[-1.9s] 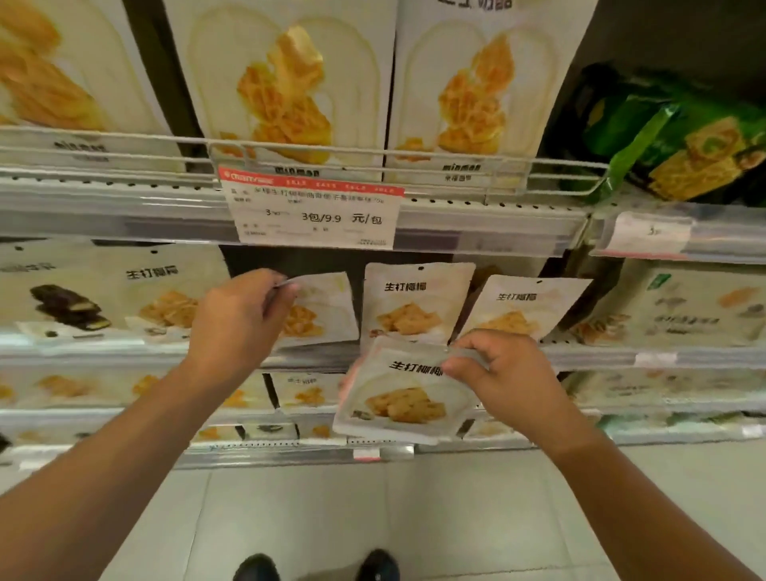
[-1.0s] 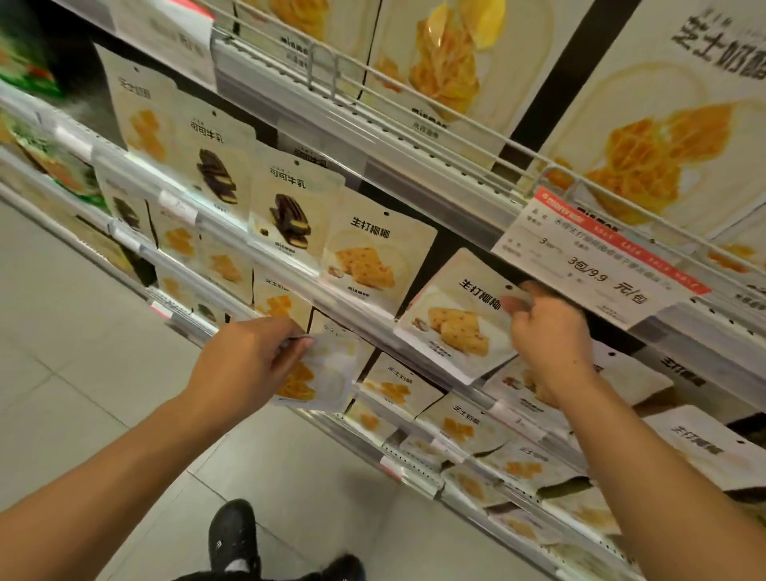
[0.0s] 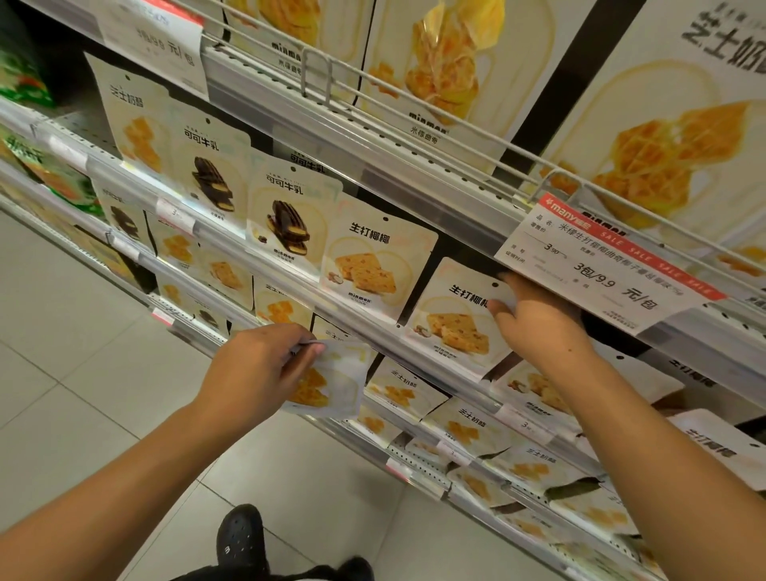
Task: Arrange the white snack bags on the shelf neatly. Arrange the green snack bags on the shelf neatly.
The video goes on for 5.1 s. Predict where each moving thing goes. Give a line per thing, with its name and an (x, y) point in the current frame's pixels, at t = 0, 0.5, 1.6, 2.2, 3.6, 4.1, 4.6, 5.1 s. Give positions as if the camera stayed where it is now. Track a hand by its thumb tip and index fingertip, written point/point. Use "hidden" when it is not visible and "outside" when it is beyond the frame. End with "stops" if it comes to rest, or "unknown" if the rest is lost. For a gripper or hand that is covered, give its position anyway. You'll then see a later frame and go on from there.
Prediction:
white cheese snack bag: (326, 379) (268, 398) outside (8, 56) (9, 56) hidden hidden hidden
left hand: (318, 348)/(316, 347) (252, 358)/(247, 328) outside (6, 71)/outside (45, 146)/(33, 141) (74, 336)/(88, 342) (414, 380)/(410, 387) outside
right hand: (493, 303)/(507, 281) (306, 358)/(308, 355) outside (28, 45)/(43, 59) outside/(21, 144) outside outside outside

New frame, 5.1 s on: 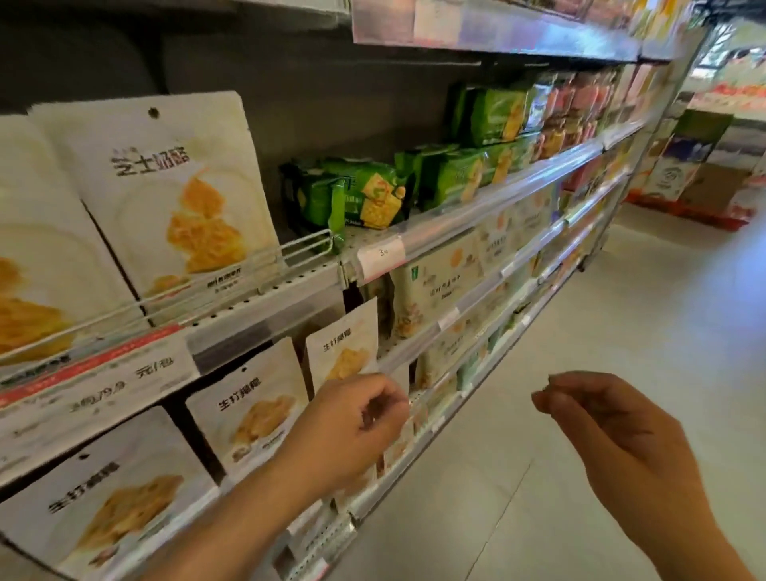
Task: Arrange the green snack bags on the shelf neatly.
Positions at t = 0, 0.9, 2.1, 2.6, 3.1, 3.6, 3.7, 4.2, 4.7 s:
green cracker pack: (363, 194) (371, 188) (393, 202) (394, 202) (392, 203) (382, 173) stops
green cracker pack: (311, 199) (336, 202) (336, 182) (374, 164) (376, 165) (371, 161) stops
left hand: (410, 407)/(413, 415) (374, 191)/(347, 144) (334, 198)/(349, 159) (417, 186)/(367, 160) (407, 194)/(372, 163) (476, 0)/outside outside outside outside
right hand: (559, 407)/(548, 379) (383, 174)/(370, 149) (410, 186)/(391, 165) (460, 194)/(392, 141) (443, 194)/(391, 141) (479, 54)/(465, 45) outside outside outside

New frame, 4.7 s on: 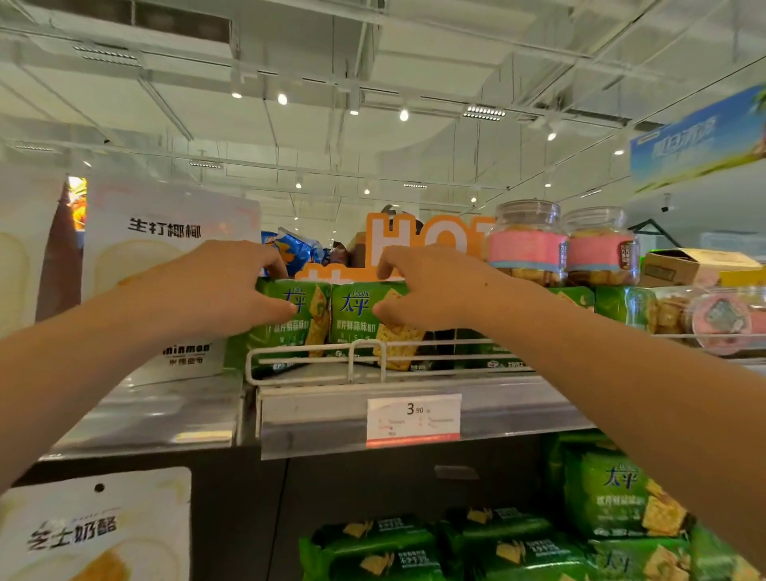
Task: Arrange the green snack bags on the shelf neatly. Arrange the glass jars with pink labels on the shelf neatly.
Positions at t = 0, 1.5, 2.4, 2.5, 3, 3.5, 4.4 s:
green cracker bag: (287, 326) (322, 336) (320, 324) (320, 324) hidden hidden hidden
green cracker bag: (381, 323) (401, 327) (397, 320) stops
left hand: (301, 308)/(291, 280) (392, 315)/(390, 289) (509, 383)/(516, 341) (516, 385)/(524, 338) (570, 371)/(540, 338) (589, 336)/(564, 351) (571, 212)/(539, 208)
right hand: (369, 306)/(375, 273) (429, 316)/(410, 278) (575, 353)/(558, 320) (599, 360)/(576, 329) (645, 368)/(619, 334) (647, 355)/(619, 335) (591, 220)/(592, 219)

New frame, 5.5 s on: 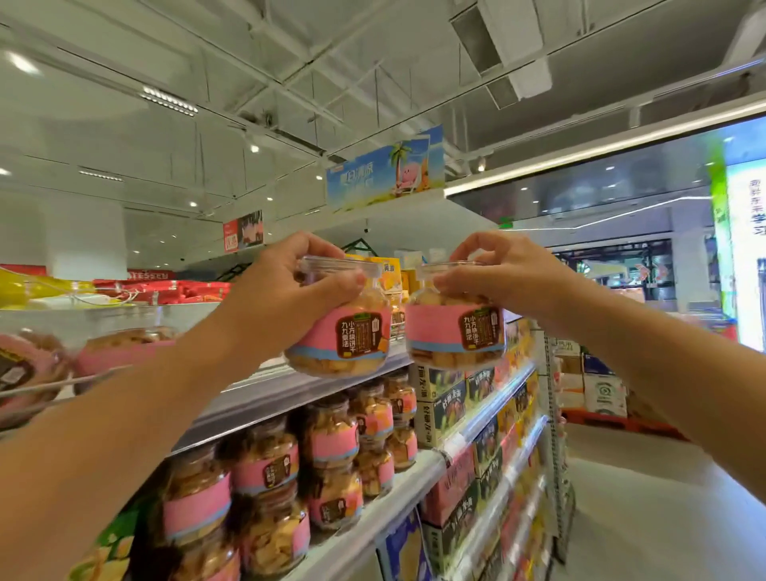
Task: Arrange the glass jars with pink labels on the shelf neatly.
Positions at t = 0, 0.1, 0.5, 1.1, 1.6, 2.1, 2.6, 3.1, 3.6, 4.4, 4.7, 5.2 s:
pink-label biscuit jar: (339, 319) (372, 318) (299, 300) (231, 320) (239, 340) stops
pink-label biscuit jar: (454, 317) (465, 319) (369, 297) (292, 310) (300, 333) stops
pink-label biscuit jar: (24, 377) (24, 377) (24, 377) (24, 377) (24, 377) (24, 377) (24, 377) (24, 377) (24, 377) (1, 367) (10, 295) (213, 252)
pink-label biscuit jar: (126, 357) (126, 357) (126, 357) (126, 357) (126, 357) (126, 357) (126, 357) (126, 357) (126, 357) (135, 358) (159, 284) (293, 262)
left hand: (371, 278)/(350, 256) (395, 280)/(376, 262) (322, 269)/(319, 258) (248, 298)/(245, 284) (245, 317)/(251, 304) (249, 318)/(257, 307) (210, 328)/(193, 312) (79, 416)/(73, 377) (66, 419)/(65, 379) (40, 368)/outside (27, 265)/outside (236, 200)/(202, 222)
right hand: (435, 281)/(445, 268) (447, 287)/(454, 272) (358, 275)/(357, 258) (275, 288)/(267, 272) (283, 308)/(276, 298) (282, 309)/(276, 296) (248, 332)/(228, 320) (162, 379)/(139, 372) (167, 379)/(143, 368) (90, 330)/(98, 317) (141, 245)/(151, 243) (272, 226)/(280, 227)

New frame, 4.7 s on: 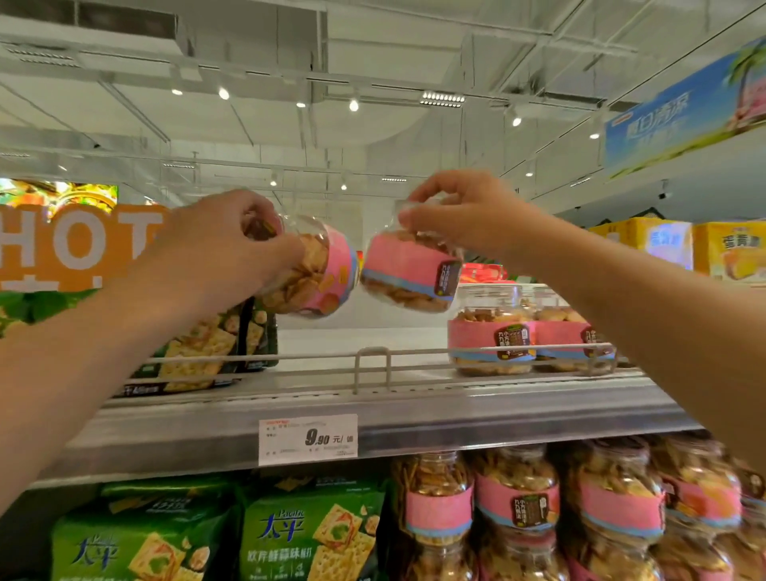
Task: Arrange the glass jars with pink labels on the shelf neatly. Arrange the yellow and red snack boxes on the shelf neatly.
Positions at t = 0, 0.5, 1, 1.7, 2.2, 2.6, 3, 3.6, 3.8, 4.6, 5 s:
pink-label biscuit jar: (302, 268) (471, 224) (477, 247) (496, 244) (490, 245) stops
pink-label biscuit jar: (412, 261) (565, 233) (559, 250) (558, 248) (555, 247) (568, 236) stops
yellow custard pie box: (649, 244) (649, 244) (649, 244) (649, 244) (649, 244) (649, 244) (649, 244) (649, 244) (649, 244) (656, 253) (673, 251)
left hand: (308, 241)/(287, 234) (499, 154)/(458, 189) (536, 189)/(470, 216) (543, 213)/(508, 211) (550, 198)/(491, 170) (650, 338)/(649, 332) (665, 381)/(661, 341) outside/(701, 346) (739, 399)/(703, 346) (691, 259)/(642, 216) (682, 264)/(674, 220)
right hand: (396, 218)/(407, 216) (544, 184)/(554, 186) (546, 205)/(549, 217) (562, 204)/(552, 208) (562, 210)/(553, 189) (632, 315)/(610, 279) (729, 361)/(700, 328) outside outside (737, 266)/(705, 219) (741, 273)/(716, 220)

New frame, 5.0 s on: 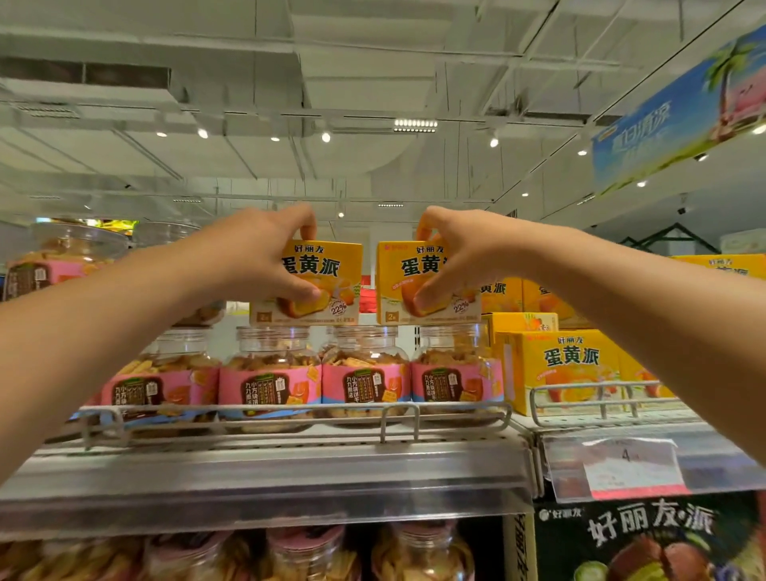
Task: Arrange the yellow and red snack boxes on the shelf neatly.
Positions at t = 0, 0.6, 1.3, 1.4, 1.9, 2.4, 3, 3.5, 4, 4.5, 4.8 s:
yellow custard pie box: (308, 281) (424, 260) (544, 285) (545, 291) (540, 290) (529, 292) (528, 291) (520, 289) (520, 289) (520, 289) hidden
yellow custard pie box: (429, 281) (546, 252) (660, 283) (660, 289) (648, 290) stops
yellow custard pie box: (724, 266) (724, 266) (724, 266) (724, 266) (724, 266) (719, 289) (728, 291) (740, 289) stops
left hand: (323, 297)/(312, 243) (432, 276)/(434, 214) (600, 295)/(566, 258) (607, 300)/(569, 264) (604, 300)/(572, 258) (593, 296)/(570, 258) (596, 302)/(566, 259) outside outside outside outside
right hand: (411, 308)/(413, 240) (533, 281)/(518, 205) (652, 298)/(622, 256) (653, 303)/(624, 265) (649, 307)/(610, 259) (703, 295)/(677, 260) (712, 296)/(683, 262) outside outside outside outside

